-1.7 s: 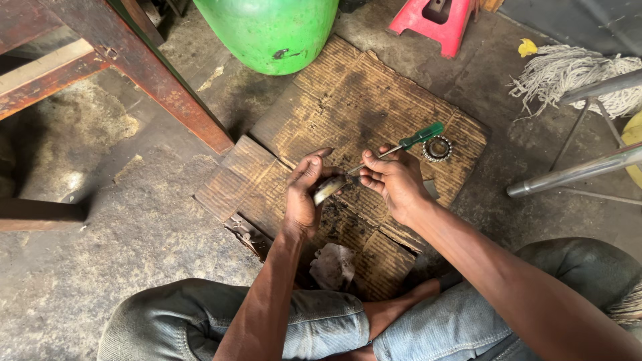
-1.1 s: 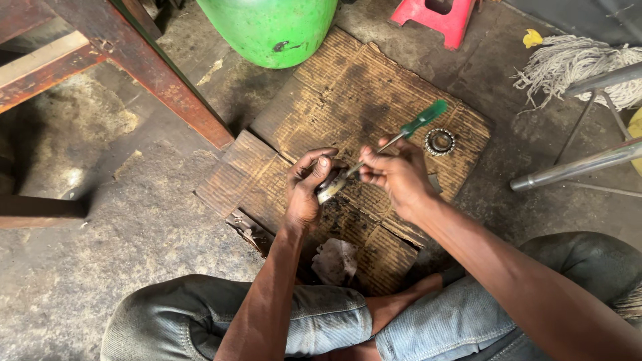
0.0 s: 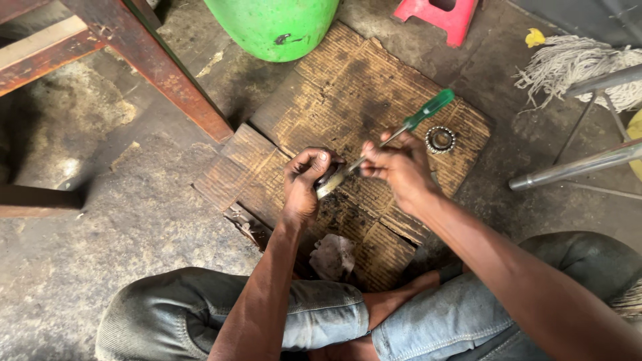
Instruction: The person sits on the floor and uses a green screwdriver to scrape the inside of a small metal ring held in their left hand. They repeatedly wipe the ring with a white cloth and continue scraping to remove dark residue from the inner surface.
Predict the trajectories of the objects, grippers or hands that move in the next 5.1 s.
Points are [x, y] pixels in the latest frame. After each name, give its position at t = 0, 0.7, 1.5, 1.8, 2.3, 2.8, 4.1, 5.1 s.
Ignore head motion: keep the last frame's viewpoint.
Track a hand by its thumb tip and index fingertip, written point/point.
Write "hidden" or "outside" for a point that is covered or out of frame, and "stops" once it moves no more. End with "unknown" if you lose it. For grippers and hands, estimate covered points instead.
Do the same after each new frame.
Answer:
green-handled screwdriver: [403, 128] [400, 115] [392, 124] [393, 121] [401, 114] [408, 118] [392, 121] [399, 120]
large metal ring: [330, 180] [316, 173] [315, 165] [327, 168] [349, 173] [346, 182] [331, 174] [326, 168]
small dark metal bearing cup: hidden [316, 175] hidden hidden [354, 172] [349, 181] [331, 174] hidden
left hand: [326, 152]/[333, 156] [274, 142]/[323, 147] [308, 145]/[317, 151] [312, 147]/[326, 156] [344, 174]/[359, 156] [329, 160]/[357, 169] [310, 151]/[343, 155] [301, 139]/[333, 149]

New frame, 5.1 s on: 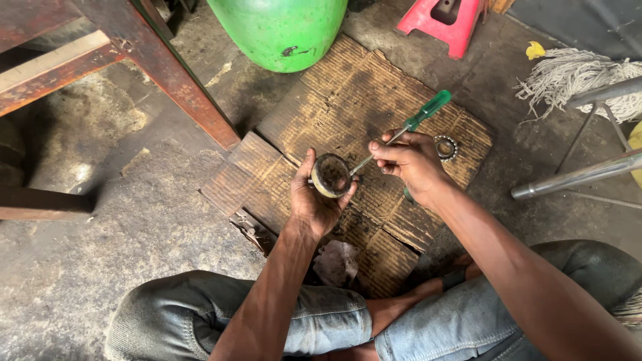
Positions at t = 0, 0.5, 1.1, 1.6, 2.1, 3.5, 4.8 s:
green-handled screwdriver: [403, 130] [408, 128] [401, 132] [406, 130] [395, 134] [381, 138] [406, 133]
large metal ring: [331, 175] [339, 187] [355, 182] [354, 182] [353, 184] [348, 183] [328, 166]
left hand: [307, 147]/[338, 157] [325, 162]/[351, 171] [345, 153]/[369, 161] [342, 156]/[369, 160] [344, 156]/[368, 164] [336, 156]/[363, 166] [303, 152]/[333, 145]
right hand: [374, 147]/[381, 145] [378, 142]/[384, 139] [364, 148]/[372, 147] [368, 151]/[374, 146] [362, 161]/[366, 153] [353, 174]/[358, 168] [365, 160]/[372, 157]

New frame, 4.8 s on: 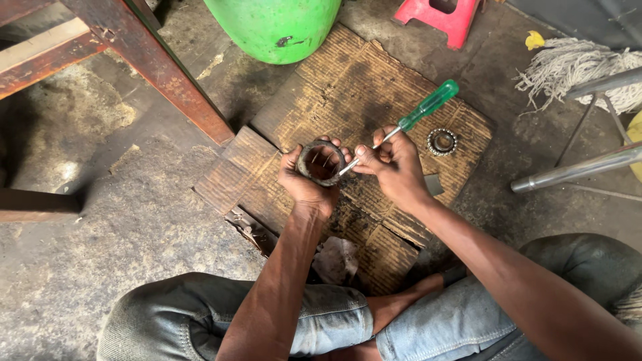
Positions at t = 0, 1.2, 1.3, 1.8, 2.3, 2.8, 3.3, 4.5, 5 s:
green-handled screwdriver: [400, 127] [382, 198] [392, 184] [391, 192] [391, 189] [414, 127] [411, 125] [393, 143] [415, 123]
large metal ring: [321, 162] [314, 163] [315, 163] [314, 163] [316, 163] [319, 161] [325, 162] [334, 162] [345, 171]
left hand: [295, 148]/[326, 141] [288, 160]/[315, 143] [288, 159]/[315, 144] [285, 160]/[314, 141] [290, 155]/[318, 144] [293, 145]/[326, 138] [300, 144]/[334, 143] [309, 145]/[336, 134] [326, 151]/[352, 143]
right hand: [359, 155]/[366, 152] [343, 185]/[361, 193] [344, 181]/[360, 188] [354, 178]/[368, 189] [351, 177]/[369, 185] [379, 152]/[379, 146] [367, 153]/[374, 147] [356, 158]/[360, 157] [369, 140]/[375, 139]

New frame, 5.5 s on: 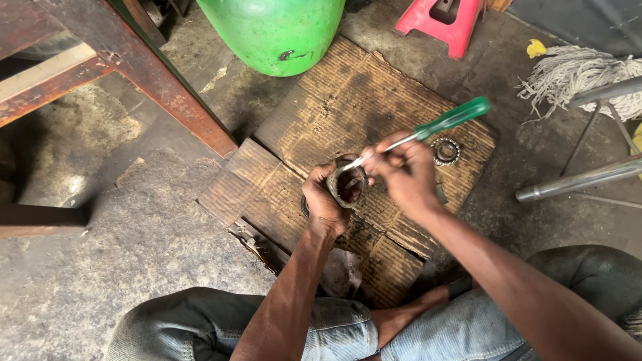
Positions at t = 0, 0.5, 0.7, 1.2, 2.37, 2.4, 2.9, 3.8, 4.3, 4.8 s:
green-handled screwdriver: [414, 135] [414, 136] [407, 143] [415, 132] [406, 133] [404, 134] [399, 138] [408, 130] [407, 131] [405, 134]
left hand: [330, 163]/[356, 157] [331, 164]/[355, 159] [332, 163]/[359, 159] [328, 165]/[360, 164] [331, 157]/[356, 178] stops
right hand: [371, 155]/[374, 153] [373, 153]/[377, 153] [367, 157]/[373, 153] [373, 152]/[377, 150] [373, 170]/[380, 165] [372, 172]/[379, 169] [366, 172]/[371, 170] [372, 167]/[380, 163] [371, 167]/[379, 164] [372, 162]/[376, 164]

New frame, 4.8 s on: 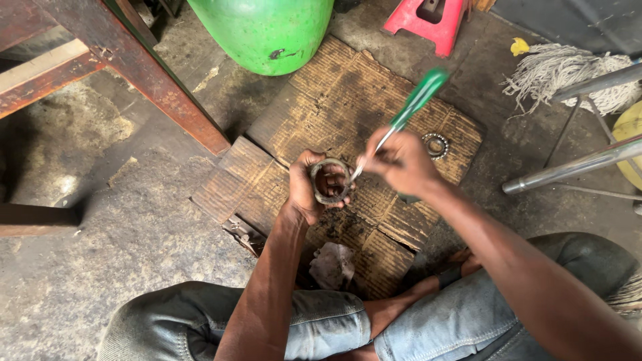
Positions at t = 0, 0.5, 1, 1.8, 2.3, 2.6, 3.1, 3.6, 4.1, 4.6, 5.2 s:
green-handled screwdriver: [395, 126] [389, 135] [386, 136] [403, 112] [396, 116] [402, 110] [401, 113] [400, 118] [395, 120] [385, 128] [386, 131]
large metal ring: [330, 182] [329, 179] [331, 180] [326, 176] [325, 180] [327, 181] [329, 183] [327, 181] [329, 182] [328, 180] [319, 169]
left hand: [320, 153]/[346, 169] [316, 151]/[344, 163] [313, 156]/[339, 159] [306, 154]/[342, 163] [308, 152]/[347, 168] [312, 154]/[352, 171] [314, 155]/[352, 171] [312, 153]/[348, 170] [314, 154]/[349, 170] [308, 154]/[340, 166] [292, 154]/[323, 152]
right hand: [364, 155]/[368, 157] [361, 163]/[366, 161] [361, 164]/[365, 163] [363, 151]/[370, 150] [362, 153]/[368, 150] [363, 148]/[372, 146] [364, 151]/[371, 146] [365, 155]/[370, 150] [363, 159]/[369, 154] [355, 162]/[359, 158] [354, 165]/[357, 164]

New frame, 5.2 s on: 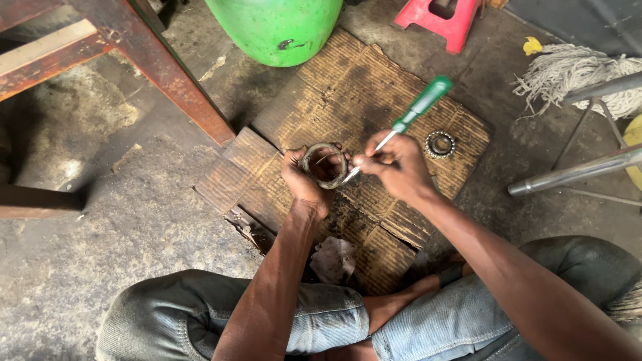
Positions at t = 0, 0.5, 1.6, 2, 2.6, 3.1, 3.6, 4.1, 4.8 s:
green-handled screwdriver: [396, 129] [395, 136] [392, 138] [409, 133] [388, 169] [389, 184] [389, 184] [389, 184] hidden
large metal ring: [325, 165] [326, 170] [326, 169] [324, 170] [301, 161] [309, 167] [351, 162] [362, 185] [347, 173]
stained white cloth: [333, 260] [333, 260] [333, 260] [333, 260] [333, 260] [338, 255] [341, 172] [384, 134] [357, 199]
left hand: [298, 149]/[330, 148] [300, 153]/[331, 154] [297, 158]/[324, 150] [291, 164]/[315, 151] [277, 144]/[308, 134] [280, 140]/[323, 148] [318, 144]/[350, 170] [337, 149]/[374, 170] [330, 153]/[357, 172]
right hand: [361, 163]/[364, 161] [361, 160]/[367, 160] [356, 163]/[361, 162] [364, 152]/[368, 153] [387, 196]/[390, 193] [338, 258]/[358, 256] [339, 176]/[348, 173] [382, 148]/[387, 131] [363, 158]/[355, 152]

